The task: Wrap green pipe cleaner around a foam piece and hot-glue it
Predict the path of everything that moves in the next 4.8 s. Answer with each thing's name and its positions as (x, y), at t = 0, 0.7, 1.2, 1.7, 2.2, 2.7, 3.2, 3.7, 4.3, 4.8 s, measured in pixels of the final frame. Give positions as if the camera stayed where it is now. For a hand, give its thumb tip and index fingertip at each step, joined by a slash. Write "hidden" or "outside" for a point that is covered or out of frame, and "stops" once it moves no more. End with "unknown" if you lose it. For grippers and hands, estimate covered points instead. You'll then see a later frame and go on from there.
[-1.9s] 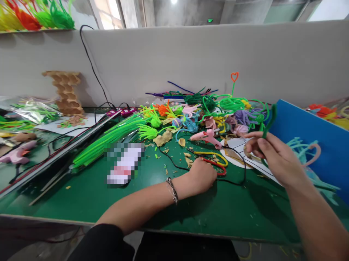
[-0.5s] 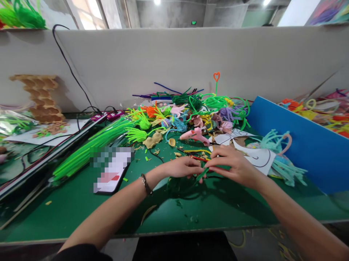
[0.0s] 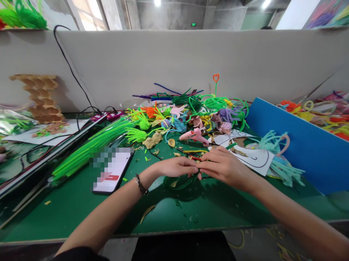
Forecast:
tan foam piece wrapped in green: (177, 183) (176, 178) (175, 174) (179, 174) (180, 176) (172, 176) (166, 177) (169, 186) (164, 183) (170, 187)
dark green pipe cleaner: (198, 169) (198, 166) (195, 165) (238, 153) (242, 150) (247, 185) (245, 147) (222, 179) (245, 139) (224, 175)
left hand: (198, 171)/(201, 182) (196, 169)/(193, 174) (196, 167)/(193, 175) (201, 164)/(196, 169) (196, 158)/(194, 166) (193, 154)/(193, 156) (194, 158)/(193, 166) (195, 156)/(191, 159) (194, 154)/(193, 159) (191, 151)/(190, 156)
right hand: (202, 169)/(197, 168) (198, 164)/(203, 175) (199, 164)/(190, 164) (198, 162)/(203, 169) (200, 156)/(194, 158) (197, 150)/(199, 159) (201, 158)/(194, 159) (199, 150)/(215, 163) (200, 151)/(197, 153) (198, 156)/(193, 159)

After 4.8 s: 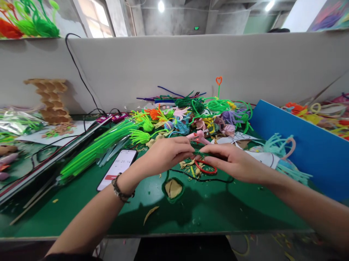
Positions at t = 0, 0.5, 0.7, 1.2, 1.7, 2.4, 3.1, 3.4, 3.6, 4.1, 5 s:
tan foam piece wrapped in green: (173, 188) (170, 189) (170, 187) (172, 181) (173, 178) (158, 177) (163, 184) (163, 187) (164, 184) (167, 183) (168, 174)
dark green pipe cleaner: (226, 178) (201, 152) (200, 163) (257, 130) (196, 155) (195, 155) (197, 160) (200, 160) (214, 156) (247, 192) (197, 148)
left hand: (193, 154)/(193, 158) (194, 154)/(190, 158) (195, 152)/(191, 158) (196, 156)/(191, 160) (191, 151)/(185, 152) (189, 152)/(185, 162) (193, 162)/(185, 169) (193, 164)/(186, 171) (192, 162)/(185, 170) (193, 158)/(191, 167) (197, 151)/(190, 152)
right hand: (201, 159)/(196, 161) (202, 151)/(215, 164) (202, 149)/(213, 161) (208, 153)/(201, 150) (199, 150)/(206, 159) (208, 146)/(199, 148) (205, 161)/(212, 175) (208, 150)/(213, 164) (210, 143)/(204, 146) (203, 156)/(196, 158) (198, 149)/(203, 163)

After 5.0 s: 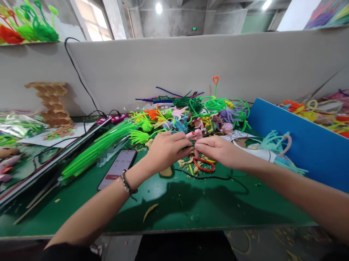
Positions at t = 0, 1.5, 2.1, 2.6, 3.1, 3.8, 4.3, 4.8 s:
tan foam piece wrapped in green: (166, 172) (189, 192) (188, 197) (189, 197) (189, 201) (188, 207) (179, 187) (189, 182)
dark green pipe cleaner: (194, 146) (249, 127) (250, 125) (248, 125) (246, 128) (246, 131) (249, 132) (234, 136)
left hand: (194, 148)/(188, 150) (187, 160)/(185, 173) (194, 169)/(191, 188) (194, 172)/(192, 183) (193, 172)/(192, 183) (194, 180)/(194, 183) (195, 179)/(194, 176) (197, 168)/(193, 167)
right hand: (194, 146)/(199, 160) (194, 166)/(191, 155) (198, 172)/(195, 164) (198, 170)/(196, 164) (199, 174)/(194, 166) (200, 176)/(196, 167) (202, 169)/(199, 166) (202, 165)/(208, 168)

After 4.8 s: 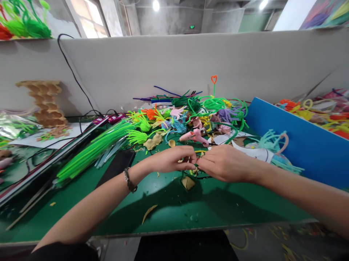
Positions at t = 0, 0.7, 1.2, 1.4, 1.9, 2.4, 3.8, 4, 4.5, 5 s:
tan foam piece wrapped in green: (188, 183) (175, 172) (177, 182) (175, 180) (178, 174) (178, 172) (181, 165) (179, 167) (182, 170) (185, 185)
dark green pipe cleaner: (233, 136) (191, 151) (240, 153) (234, 150) (187, 159) (225, 147) (193, 153) (192, 153) (193, 157) (245, 145)
left hand: (197, 168)/(192, 168) (190, 157)/(185, 159) (189, 164)/(183, 170) (189, 170)/(185, 172) (186, 168)/(186, 171) (188, 160)/(186, 166) (192, 149)/(187, 154) (192, 151)/(187, 155) (192, 156)/(186, 159) (193, 151)/(186, 158)
right hand: (201, 165)/(207, 168) (192, 155)/(189, 156) (197, 165)/(192, 164) (194, 168)/(190, 166) (193, 169)/(189, 160) (199, 165)/(192, 164) (194, 149)/(196, 159) (197, 153)/(193, 156) (192, 153)/(200, 162) (197, 153)/(194, 156)

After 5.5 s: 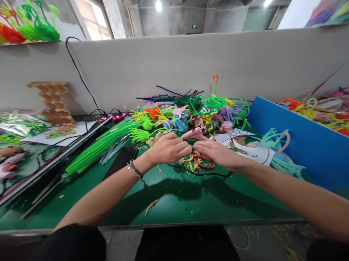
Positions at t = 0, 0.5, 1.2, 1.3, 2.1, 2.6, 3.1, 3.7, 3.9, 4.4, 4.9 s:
tan foam piece wrapped in green: (179, 180) (173, 181) (181, 173) (175, 177) (181, 175) (172, 174) (163, 173) (174, 168) (169, 172) (166, 171) (184, 163)
dark green pipe cleaner: (193, 151) (258, 131) (193, 148) (234, 138) (228, 142) (236, 138) (244, 134) (230, 165) (246, 142) (229, 171) (228, 155)
left hand: (191, 149)/(185, 153) (193, 146)/(188, 156) (192, 149)/(188, 156) (193, 148)/(189, 157) (194, 149)/(190, 158) (191, 148)/(184, 153) (193, 143)/(188, 155) (190, 146)/(186, 154) (189, 142)/(187, 154) (191, 153)/(184, 158) (179, 137)/(185, 129)
right hand: (193, 145)/(200, 158) (197, 149)/(196, 149) (194, 147)/(196, 154) (196, 147)/(195, 151) (197, 149)/(194, 152) (195, 150)/(201, 159) (197, 145)/(196, 145) (192, 145)/(194, 152) (194, 143)/(193, 147) (191, 153)/(199, 163) (195, 137)/(197, 145)

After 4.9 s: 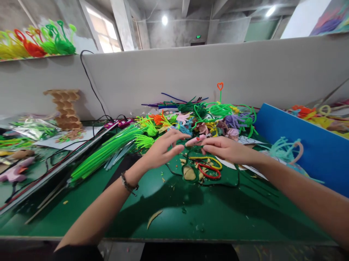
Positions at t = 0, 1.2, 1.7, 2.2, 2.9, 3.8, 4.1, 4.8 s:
tan foam piece wrapped in green: (189, 173) (184, 173) (185, 176) (185, 178) (185, 177) (180, 175) (180, 170) (185, 176)
dark green pipe cleaner: (236, 167) (196, 162) (199, 172) (197, 171) (194, 172) (203, 179) (198, 163) (202, 170)
left hand: (184, 146)/(190, 138) (191, 179)/(191, 167) (190, 189)/(189, 169) (188, 187)/(191, 172) (186, 180)/(193, 175) (177, 176)/(194, 177) (179, 173)/(190, 168) (186, 180)/(191, 173)
right hand: (200, 146)/(202, 155) (201, 161)/(193, 155) (195, 172)/(192, 170) (199, 173)/(192, 174) (195, 176)/(194, 179) (221, 185)/(229, 198) (203, 161)/(206, 167) (199, 158)/(201, 163)

